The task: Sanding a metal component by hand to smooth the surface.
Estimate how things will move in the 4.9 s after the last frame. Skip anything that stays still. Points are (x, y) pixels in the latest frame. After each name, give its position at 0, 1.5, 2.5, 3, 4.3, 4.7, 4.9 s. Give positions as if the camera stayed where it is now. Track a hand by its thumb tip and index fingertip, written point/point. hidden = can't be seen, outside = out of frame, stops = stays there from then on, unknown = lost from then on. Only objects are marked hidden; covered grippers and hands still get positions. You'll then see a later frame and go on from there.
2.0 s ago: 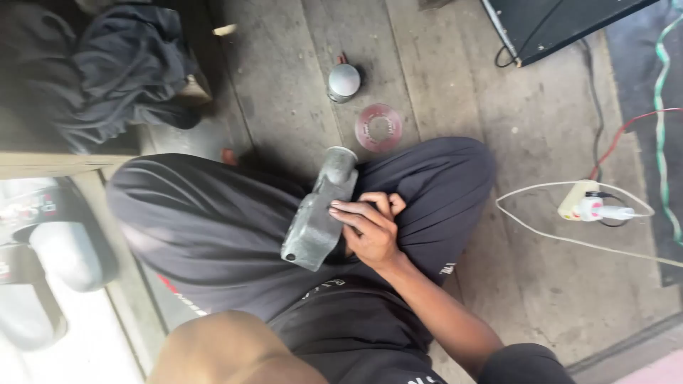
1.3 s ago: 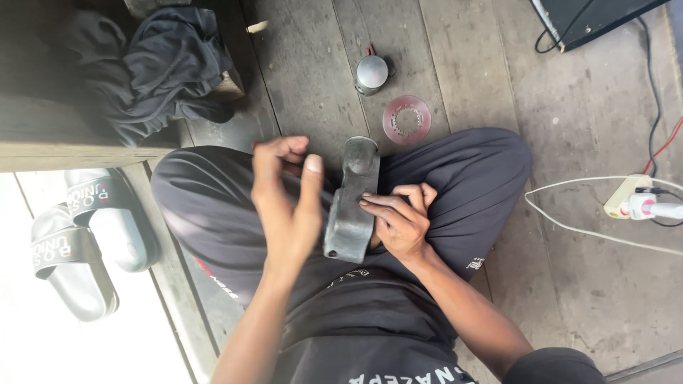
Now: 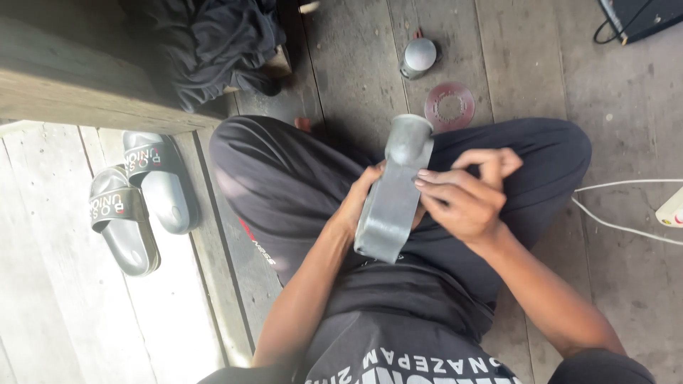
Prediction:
small sandpaper piece: hidden (393, 161) hidden hidden (408, 195) (411, 201) (411, 211)
left hand: (389, 160)/(403, 172) (391, 169)/(397, 172) (395, 171)/(401, 174) (394, 155)/(404, 170) (380, 163)/(386, 167) (384, 166)/(384, 176) (388, 171)/(393, 173)
right hand: (412, 190)/(420, 213) (418, 172)/(392, 167) (407, 206)/(393, 208) (413, 200)/(395, 200) (422, 209)/(404, 198) (407, 207)/(415, 202) (404, 214)/(421, 188)

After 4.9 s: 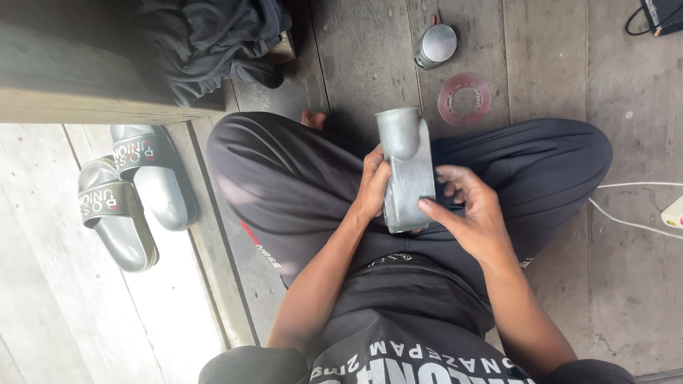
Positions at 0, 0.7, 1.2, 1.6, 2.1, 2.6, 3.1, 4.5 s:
grey cast metal housing: (407, 171) (407, 172) (402, 167) (410, 164) (417, 162) (412, 157) (410, 158) (411, 164)
left hand: (402, 159)/(406, 160) (395, 164)/(409, 161) (386, 156)/(400, 159) (401, 141)/(396, 138) (413, 146)/(404, 141) (408, 140)/(402, 138) (399, 145)/(403, 149) (403, 147)/(402, 147)
right hand: (419, 204)/(436, 176) (404, 187)/(429, 158) (398, 191)/(425, 163) (405, 200)/(411, 191) (407, 202)/(409, 196) (409, 193)/(409, 197) (411, 194)/(412, 197) (402, 193)/(405, 184)

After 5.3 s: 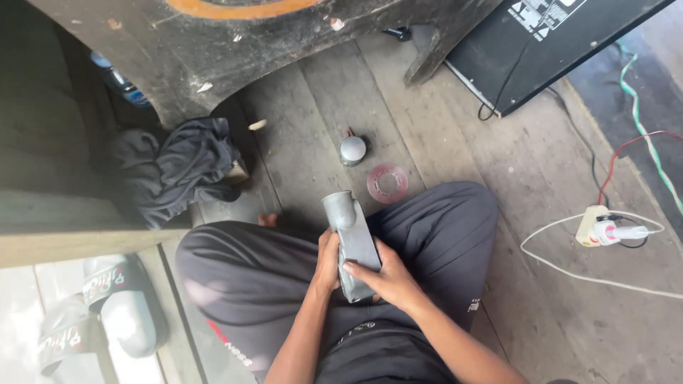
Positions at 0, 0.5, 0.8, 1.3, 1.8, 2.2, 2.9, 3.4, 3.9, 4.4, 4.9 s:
left hand: (345, 238)/(350, 227) (360, 248)/(358, 239) (346, 236)/(352, 236) (340, 232)/(346, 243) (344, 233)/(352, 243) (344, 233)/(351, 236) (351, 236)/(353, 236) (358, 243)/(360, 237) (356, 236)/(355, 230) (347, 249)/(351, 248) (347, 245)/(352, 249)
right hand: (345, 268)/(353, 252) (361, 281)/(366, 252) (354, 292)/(369, 280) (352, 283)/(371, 285) (347, 285)/(357, 269) (340, 276)/(352, 282) (357, 280)/(361, 279) (362, 294)/(366, 289) (354, 275)/(362, 281) (345, 300)/(361, 300) (341, 291)/(358, 293)

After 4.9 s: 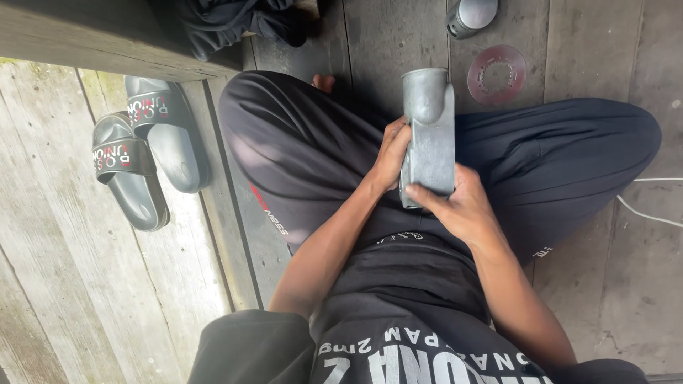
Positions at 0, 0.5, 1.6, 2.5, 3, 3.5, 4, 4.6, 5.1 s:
grey cast metal housing: (428, 139) (436, 144) (427, 135) (425, 137) (434, 141) (436, 141) (439, 149) (443, 150) (441, 158)
left hand: (422, 129)/(425, 135) (427, 134)/(432, 139) (421, 118)/(423, 116) (417, 129)/(422, 135) (425, 136)/(430, 128) (427, 136)/(429, 137) (432, 146)/(434, 135) (435, 144)/(438, 137) (434, 142)/(440, 125)
right hand: (403, 183)/(421, 191) (411, 190)/(428, 190) (424, 156)/(430, 161) (455, 182)/(457, 162) (441, 163)/(463, 137) (445, 162)/(455, 141) (439, 147)/(454, 123) (450, 153)/(462, 126) (450, 145)/(458, 124)

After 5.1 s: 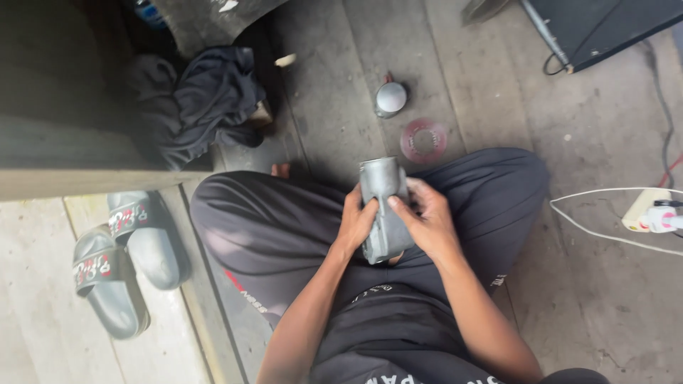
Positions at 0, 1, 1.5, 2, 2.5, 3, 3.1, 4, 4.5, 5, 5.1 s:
grey cast metal housing: (385, 210) (388, 211) (384, 204) (384, 205) (388, 205) (391, 203) (391, 202) (372, 207) (379, 217) (386, 224) (389, 226)
left hand: (376, 198)/(380, 184) (388, 199)/(381, 197) (391, 191)/(370, 180) (390, 200)/(373, 180) (397, 200)/(374, 179) (396, 203)/(372, 177) (403, 206)/(372, 177) (360, 185)/(366, 192) (374, 198)/(391, 204) (379, 209)/(384, 214) (386, 210)/(390, 217)
right hand: (387, 198)/(390, 181) (379, 201)/(384, 183) (399, 196)/(421, 163) (362, 198)/(385, 134) (376, 197)/(391, 133) (389, 177)/(382, 171) (393, 175)/(387, 175) (373, 247)/(371, 190) (378, 269)/(374, 217) (386, 226)/(387, 231) (379, 233)/(380, 239)

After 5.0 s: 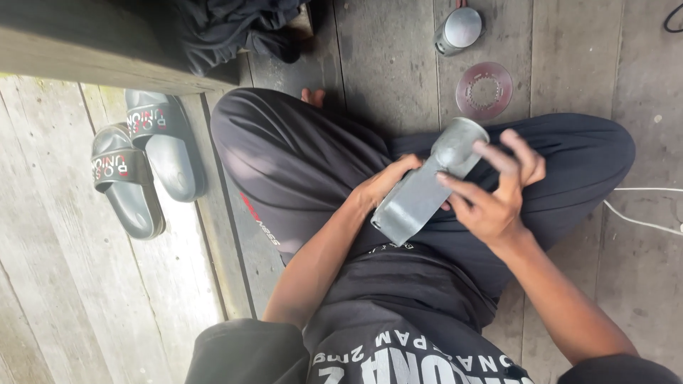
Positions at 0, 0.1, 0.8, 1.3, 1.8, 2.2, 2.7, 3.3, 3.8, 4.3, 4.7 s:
grey cast metal housing: (428, 182) (432, 186) (431, 177) (430, 180) (430, 178) (430, 180) (433, 183) (434, 183) (426, 156) (428, 143) (429, 145)
small sandpaper piece: hidden (416, 204) (409, 202) hidden hidden hidden hidden hidden hidden (394, 175) (404, 168)
left hand: (425, 166)/(427, 172) (433, 167)/(435, 176) (438, 154)/(440, 163) (445, 155)/(446, 171) (437, 157)/(439, 167) (439, 159)/(437, 168) (440, 167)/(442, 170) (438, 166)/(447, 166) (430, 146)/(442, 143) (426, 130)/(437, 133) (427, 133)/(435, 140)
right hand: (437, 187)/(436, 193) (427, 193)/(427, 200) (442, 189)/(417, 195) (445, 184)/(433, 177) (442, 191)/(434, 185) (430, 204)/(419, 197) (432, 205)/(425, 193) (439, 197)/(428, 183) (417, 188)/(405, 170) (416, 186)/(406, 159) (422, 182)/(411, 155)

